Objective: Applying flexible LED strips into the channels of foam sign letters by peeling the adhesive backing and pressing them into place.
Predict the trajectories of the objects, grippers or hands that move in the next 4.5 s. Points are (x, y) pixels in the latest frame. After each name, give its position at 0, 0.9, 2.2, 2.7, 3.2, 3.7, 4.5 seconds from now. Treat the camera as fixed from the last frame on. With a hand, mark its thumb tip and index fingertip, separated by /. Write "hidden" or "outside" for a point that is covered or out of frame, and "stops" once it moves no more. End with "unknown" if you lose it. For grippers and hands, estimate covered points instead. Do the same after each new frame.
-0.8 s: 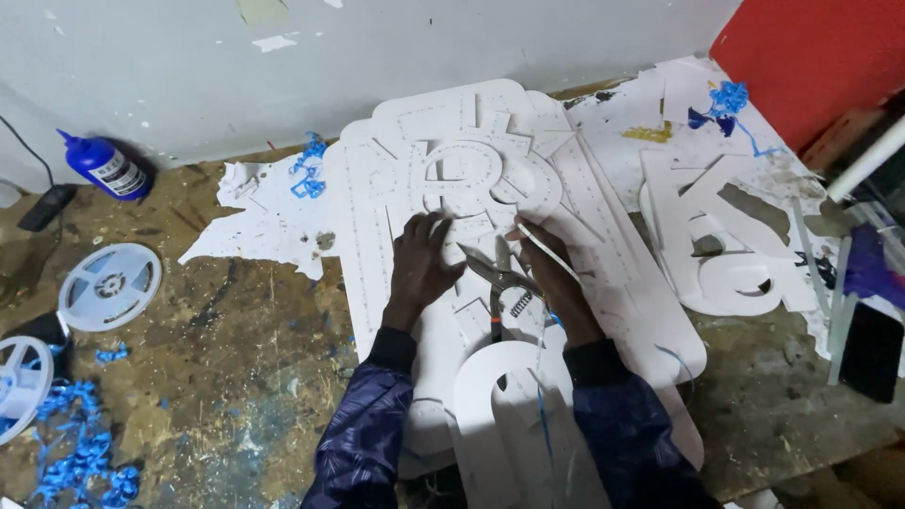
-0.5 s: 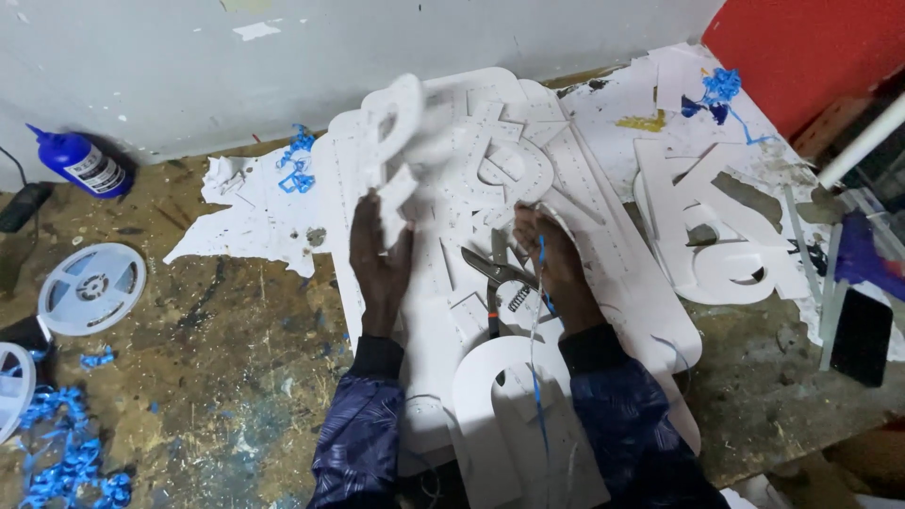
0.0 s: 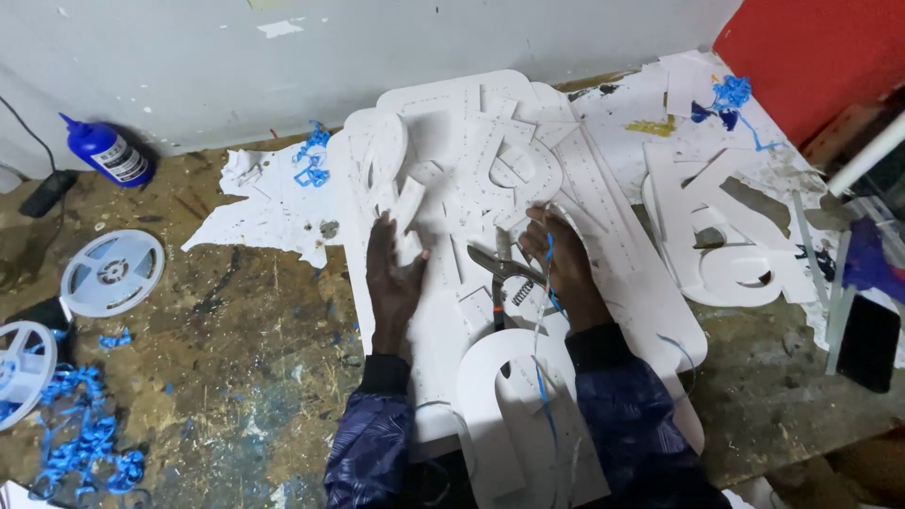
white flexible LED strip: (547, 271) (537, 248) (578, 371) (503, 403) (551, 414) (593, 399) (707, 306)
left hand: (428, 253)/(391, 221) (441, 261)/(447, 239) (553, 363)/(572, 329) (504, 369)/(532, 385) (485, 367)/(506, 386) (568, 390)/(577, 381) (719, 325)/(715, 330)
right hand: (551, 212)/(532, 213) (504, 227)/(498, 218) (536, 361)/(527, 362) (581, 436)/(555, 422) (638, 466)/(614, 444) (657, 426)/(647, 417) (724, 322)/(729, 291)

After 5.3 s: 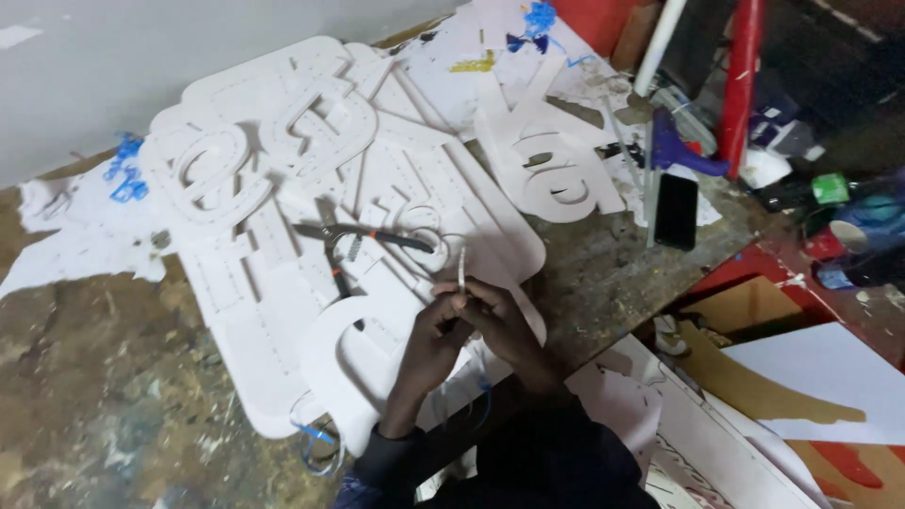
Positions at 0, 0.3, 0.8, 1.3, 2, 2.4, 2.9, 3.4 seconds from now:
white flexible LED strip: (461, 271) (492, 259) (443, 307) (444, 327) (457, 324) (359, 352) (360, 340) (362, 338)
white foam letter n: (365, 346) (365, 346) (370, 338) (360, 337) (389, 306) (395, 292) stops
left hand: (476, 310)/(481, 307) (427, 354)/(427, 336) (331, 344)/(308, 320) (321, 341)/(286, 309) (371, 365)/(325, 329) (378, 379)/(338, 318) (372, 387)/(341, 319) (346, 361)/(345, 322)
right hand: (452, 285)/(446, 294) (483, 283)/(462, 283) (445, 335)/(434, 327) (451, 336)/(440, 331) (454, 336)/(462, 341) (372, 346)/(390, 349) (355, 343)/(381, 340) (358, 344)/(380, 338)

